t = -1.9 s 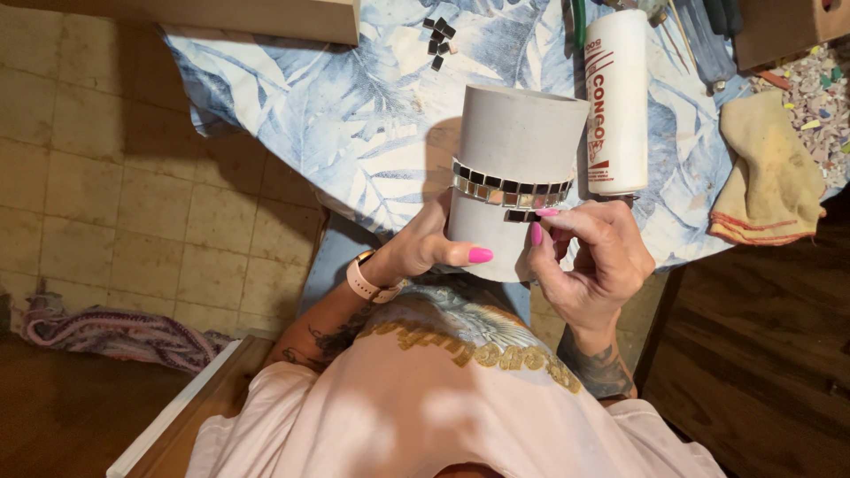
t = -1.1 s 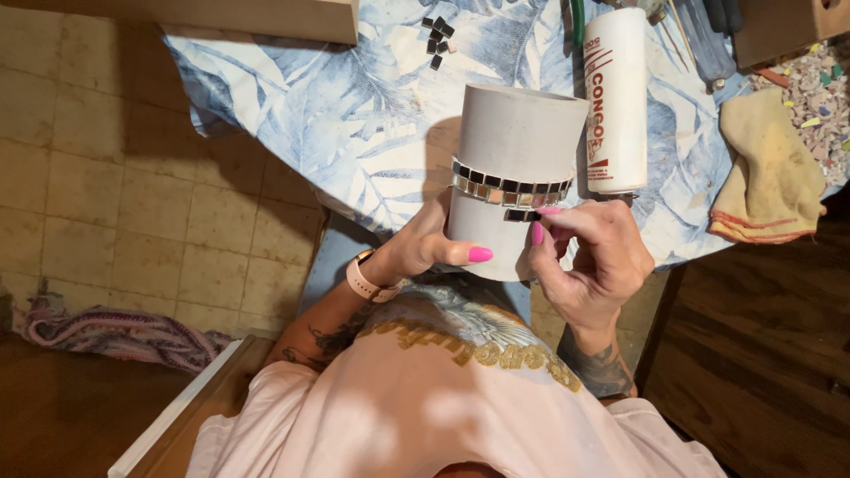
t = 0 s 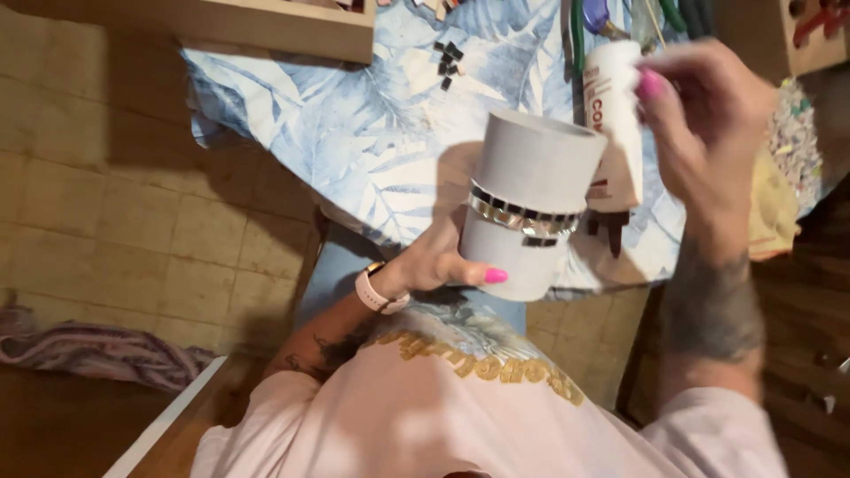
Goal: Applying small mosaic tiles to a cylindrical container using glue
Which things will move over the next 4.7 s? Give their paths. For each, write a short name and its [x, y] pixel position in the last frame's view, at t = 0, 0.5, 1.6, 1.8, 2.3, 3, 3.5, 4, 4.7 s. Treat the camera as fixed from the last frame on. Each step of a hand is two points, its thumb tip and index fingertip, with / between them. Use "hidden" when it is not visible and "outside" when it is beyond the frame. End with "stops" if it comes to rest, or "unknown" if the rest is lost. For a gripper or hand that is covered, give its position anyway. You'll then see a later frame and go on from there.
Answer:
gray cylindrical container with mosaic band: [527, 206] [517, 201] [516, 196] [514, 195] [519, 198] stops
small square mirror tile: hidden [454, 51] [569, 237] [563, 231] [550, 227] stops
left hand: [504, 276]/[535, 208] [484, 271]/[517, 214] [480, 262]/[504, 210] [479, 259]/[504, 207] [485, 260]/[512, 207] [486, 259]/[516, 209] [490, 262]/[517, 209] stops
right hand: [642, 66]/[639, 64] [453, 54]/[461, 39] [569, 242]/[583, 229] [565, 238]/[577, 221] [549, 235]/[563, 219] [557, 233]/[569, 221] stops

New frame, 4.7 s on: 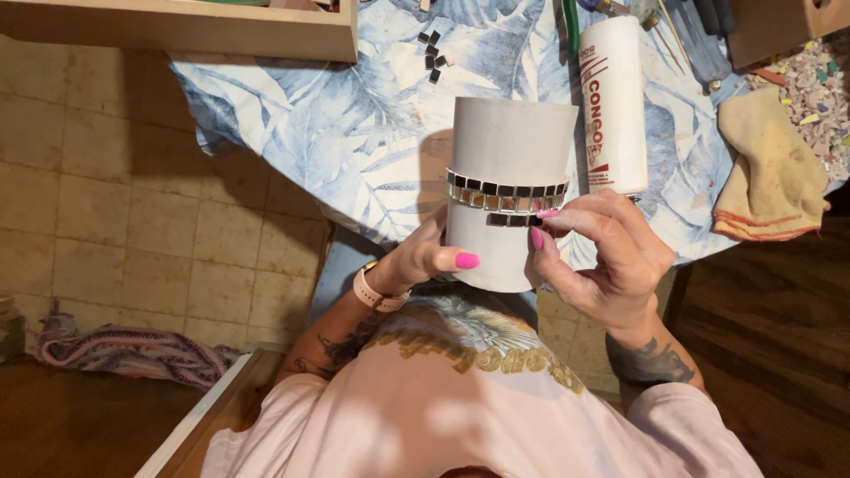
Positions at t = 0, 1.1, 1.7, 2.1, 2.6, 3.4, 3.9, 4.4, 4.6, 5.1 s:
left hand: [476, 257]/[511, 199] [487, 261]/[517, 202] [487, 265]/[517, 207] [491, 272]/[519, 205] [487, 267]/[519, 205] stops
right hand: [539, 223]/[553, 211] [541, 224]/[554, 219] [544, 233]/[559, 227] [543, 227]/[556, 225] [544, 233]/[549, 235] [543, 227]/[558, 221] [540, 227]/[556, 222] [540, 226]/[554, 220] [539, 226]/[554, 221] [551, 236]/[552, 235]

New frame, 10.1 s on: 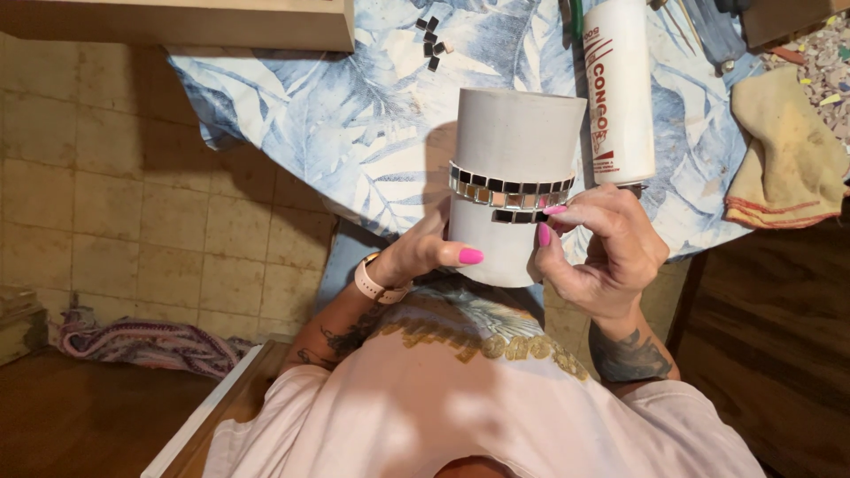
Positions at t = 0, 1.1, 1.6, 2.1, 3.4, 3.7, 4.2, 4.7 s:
gray cylindrical container with mosaic band: [513, 187] [515, 188] [522, 211] stops
small square mirror tile: [541, 216] [544, 215] [548, 249] stops
left hand: [487, 258]/[516, 195] [485, 257]/[511, 199] [503, 280]/[527, 216] [498, 279]/[521, 215] [494, 282]/[526, 220] stops
right hand: [538, 220]/[557, 212] [551, 226]/[551, 223] [546, 261]/[570, 243] [554, 260]/[574, 249] [550, 256]/[570, 250] stops

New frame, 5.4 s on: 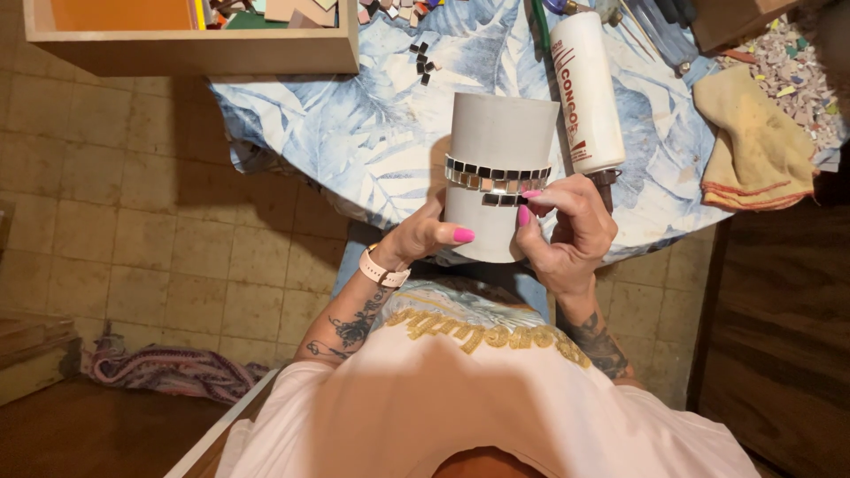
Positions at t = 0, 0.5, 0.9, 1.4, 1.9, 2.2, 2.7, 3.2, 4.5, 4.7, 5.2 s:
gray cylindrical container with mosaic band: [498, 177] [498, 177] [499, 176] [498, 175] [497, 176] [492, 174] [501, 165] [538, 172] [475, 145] [473, 146] [459, 143]
white glue bottle with red lettering: [587, 98] [587, 98] [587, 98] [587, 98] [587, 98] [587, 98] [587, 98] [587, 98] [702, 60] [709, 124] [718, 176]
small square mirror tile: [522, 200] [522, 199] [523, 197] [521, 194] [521, 195] [517, 195] [535, 189] [565, 209] [492, 160] [489, 163] [477, 160]
left hand: [473, 236]/[503, 181] [474, 236]/[502, 183] [475, 235]/[501, 182] [472, 233]/[500, 189] [475, 236]/[503, 189] [471, 231]/[505, 183] [508, 236]/[519, 168] [518, 248]/[540, 175] [465, 205]/[492, 165] [463, 209]/[492, 181] [460, 205]/[478, 164]
right hand: [520, 203]/[534, 196] [520, 209]/[535, 198] [525, 209]/[528, 206] [528, 208]/[525, 202] [528, 208]/[523, 202] [561, 234]/[590, 206] [540, 245]/[541, 198] [561, 259]/[514, 195] [676, 133]/[673, 62] [718, 181]/[729, 81] [693, 213]/[823, 167]

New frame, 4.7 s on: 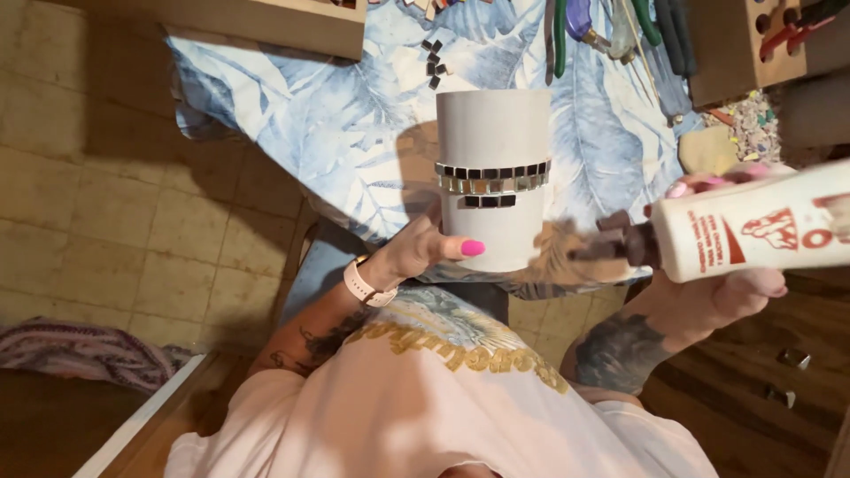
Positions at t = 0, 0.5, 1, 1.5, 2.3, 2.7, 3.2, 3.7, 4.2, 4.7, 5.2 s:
gray cylindrical container with mosaic band: [493, 179] [486, 180] [486, 180] [485, 178] [487, 181] [488, 181] [490, 182] [489, 182] [492, 181] [415, 187] [394, 183]
white glue bottle with red lettering: [757, 223] [736, 261] [726, 271] [721, 268] [725, 261] [725, 258] [723, 260] [727, 257] [755, 179] [640, 136] [664, 132]
small square mirror tile: [507, 200] [503, 202] [505, 205] [503, 203] [501, 205] [500, 208] [503, 209] [499, 209] [502, 209] [427, 228] [406, 215]
left hand: [477, 248]/[503, 216] [482, 249]/[501, 204] [474, 252]/[500, 204] [473, 250]/[500, 201] [474, 250]/[500, 202] [477, 250]/[498, 197] [478, 254]/[498, 201] [474, 258]/[497, 219] [479, 252]/[501, 204] [414, 273]/[431, 211] [392, 262]/[401, 197]
right hand: [769, 290]/[767, 176] [717, 298]/[823, 268] [676, 284]/[784, 311] [668, 273]/[780, 311] [685, 270]/[768, 294] [688, 261]/[764, 285] [690, 266]/[775, 298] [697, 261]/[775, 285] [769, 191]/[761, 151] [609, 168]/[669, 160] [449, 94]/[473, 92]

